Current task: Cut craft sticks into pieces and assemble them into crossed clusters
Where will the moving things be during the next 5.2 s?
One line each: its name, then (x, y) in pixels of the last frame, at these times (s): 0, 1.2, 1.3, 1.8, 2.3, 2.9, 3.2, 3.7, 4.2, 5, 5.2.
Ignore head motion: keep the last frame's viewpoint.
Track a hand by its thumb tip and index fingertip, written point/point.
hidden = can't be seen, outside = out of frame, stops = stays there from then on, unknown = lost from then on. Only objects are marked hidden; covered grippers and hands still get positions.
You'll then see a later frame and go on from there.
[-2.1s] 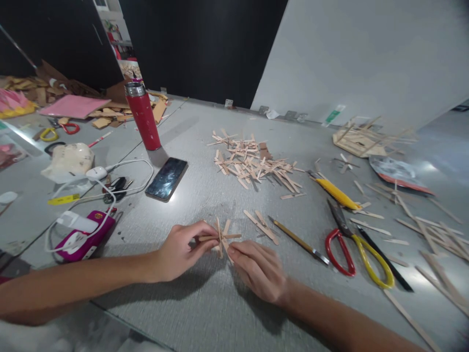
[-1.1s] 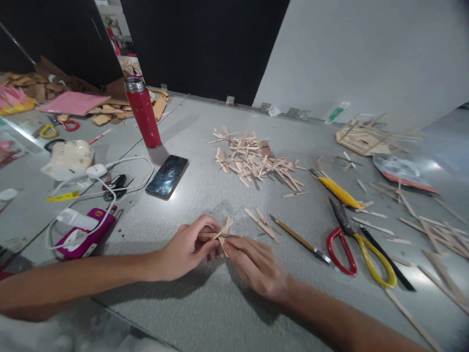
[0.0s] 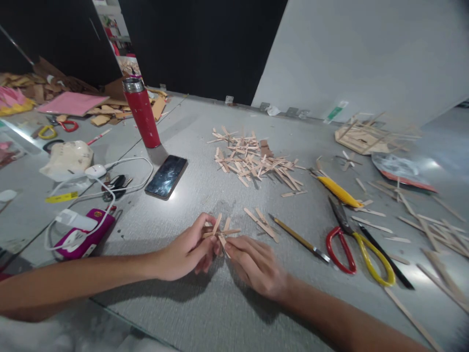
left hand: (220, 233)/(218, 236) (216, 226)/(212, 219) (217, 227)/(212, 223) (217, 230)/(215, 234) (218, 235)/(222, 235) (212, 230)/(217, 230) (212, 232)/(216, 238) (212, 232)/(215, 236) (213, 233)/(216, 235) (213, 229)/(213, 230) (213, 227)/(212, 229)
right hand: (232, 254)/(220, 252) (234, 234)/(225, 231) (235, 233)/(225, 230) (231, 239)/(222, 235) (232, 241)/(221, 234) (232, 237)/(224, 225) (228, 256)/(216, 247) (228, 256)/(217, 245) (231, 256)/(220, 245) (229, 251)/(220, 246) (227, 250)/(218, 238)

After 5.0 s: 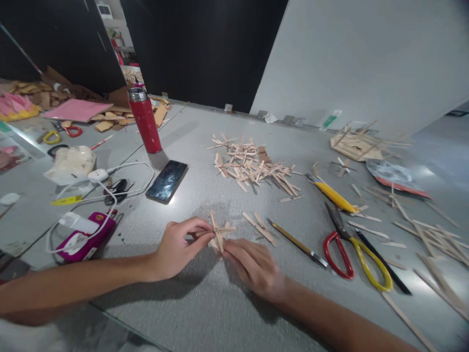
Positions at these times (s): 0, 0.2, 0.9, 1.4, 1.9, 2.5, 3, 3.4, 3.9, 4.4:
left hand: (213, 233)/(213, 234) (212, 231)/(211, 233) (217, 235)/(212, 236) (223, 249)/(208, 236) (213, 228)/(209, 222) (204, 217)/(203, 219) (214, 228)/(215, 237) (217, 233)/(217, 238) (217, 231)/(220, 236) (213, 238)/(210, 254)
right hand: (228, 255)/(219, 249) (226, 254)/(217, 242) (236, 242)/(230, 229) (235, 240)/(225, 236) (231, 237)/(226, 240) (231, 232)/(230, 235) (234, 233)/(229, 225) (225, 249)/(216, 240) (233, 250)/(220, 244) (231, 249)/(222, 252)

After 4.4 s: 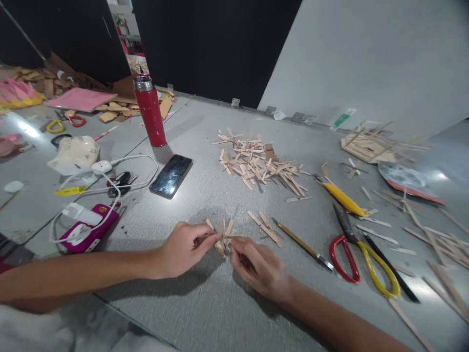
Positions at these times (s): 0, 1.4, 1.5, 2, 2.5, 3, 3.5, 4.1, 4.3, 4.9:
left hand: (217, 235)/(214, 251) (219, 234)/(223, 234) (218, 233)/(222, 236) (223, 241)/(223, 244) (225, 239)/(225, 241) (228, 245)/(225, 239) (228, 245)/(226, 237) (218, 241)/(223, 239) (219, 240)/(223, 238) (224, 234)/(224, 232)
right hand: (236, 247)/(227, 250) (230, 248)/(226, 236) (231, 241)/(229, 228) (233, 246)/(227, 238) (234, 247)/(227, 237) (238, 248)/(227, 237) stops

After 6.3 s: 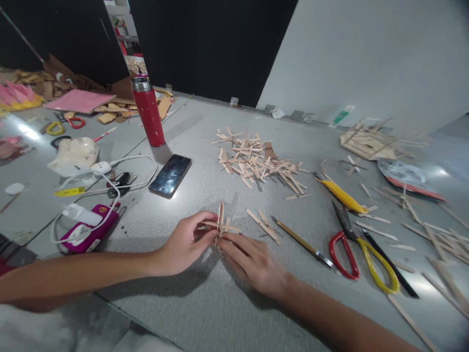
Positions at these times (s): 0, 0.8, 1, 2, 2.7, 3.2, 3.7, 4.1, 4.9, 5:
crossed craft stick cluster: (221, 226) (223, 231) (224, 229) (226, 235) (223, 235) (230, 229) (228, 231) (232, 235) (228, 233) (226, 234)
left hand: (220, 230)/(222, 224) (229, 240)/(220, 236) (225, 230)/(216, 235) (222, 236)/(217, 241) (218, 223)/(215, 228) (233, 246)/(232, 244) (234, 249)/(224, 256) (234, 249)/(225, 260) (224, 240)/(223, 251) (225, 239)/(222, 250)
right hand: (228, 250)/(215, 243) (233, 241)/(223, 232) (235, 237)/(223, 229) (248, 222)/(241, 216) (235, 242)/(223, 228) (241, 238)/(231, 226) (235, 239)/(224, 234) (242, 240)/(221, 234) (239, 244)/(230, 232) (238, 245)/(228, 232)

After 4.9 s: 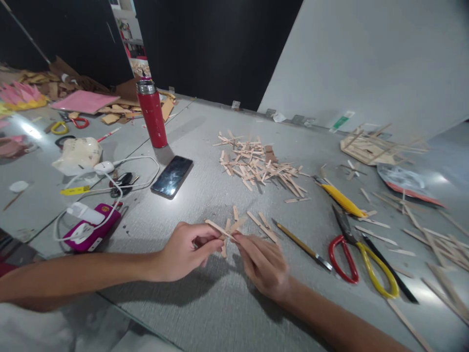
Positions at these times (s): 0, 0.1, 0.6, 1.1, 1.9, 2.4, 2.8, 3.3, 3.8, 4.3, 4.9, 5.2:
crossed craft stick cluster: (229, 234) (227, 235) (225, 234) (224, 238) (229, 260) (230, 269) (230, 275) (229, 270) (230, 258) (230, 245) stops
left hand: (225, 240)/(223, 251) (226, 240)/(223, 251) (223, 236)/(215, 240) (219, 237)/(225, 236) (235, 255)/(226, 272) (236, 266)/(222, 284) (236, 269)/(220, 290) (230, 264)/(225, 282) (231, 255)/(225, 258) (230, 241)/(223, 244) (228, 239)/(224, 243) (225, 239)/(224, 243)
right hand: (240, 246)/(231, 233) (238, 246)/(229, 233) (230, 248)/(225, 232) (229, 263)/(224, 247) (245, 232)/(237, 228) (238, 247)/(231, 243) (243, 251)/(233, 245) (239, 250)/(227, 245) (240, 255)/(228, 250) (257, 239)/(239, 232) (237, 250)/(225, 245) (238, 247)/(229, 238)

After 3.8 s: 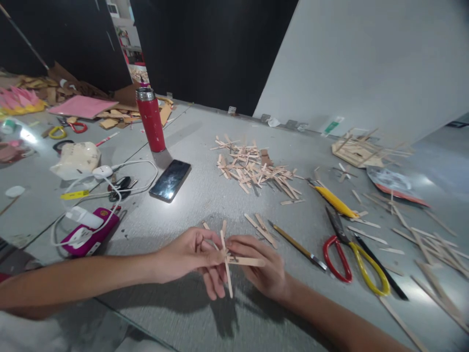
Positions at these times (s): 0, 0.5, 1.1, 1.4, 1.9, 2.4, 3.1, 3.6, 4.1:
crossed craft stick cluster: (228, 259) (227, 247) (225, 248) (226, 246) (226, 247) (230, 256) (223, 240) (221, 239) (223, 234)
left hand: (228, 256)/(223, 260) (228, 242)/(221, 246) (226, 241)/(222, 245) (223, 241)/(222, 245) (229, 244)/(219, 243) (235, 258)/(233, 267) (226, 238)/(224, 245) (231, 248)/(222, 242) (223, 233)/(218, 221)
right hand: (237, 256)/(226, 251) (254, 241)/(236, 234) (235, 252)/(223, 247) (235, 249)/(227, 239) (238, 254)/(226, 252) (243, 245)/(233, 245) (233, 243)/(231, 252) (228, 240)/(231, 253) (225, 239)/(229, 257)

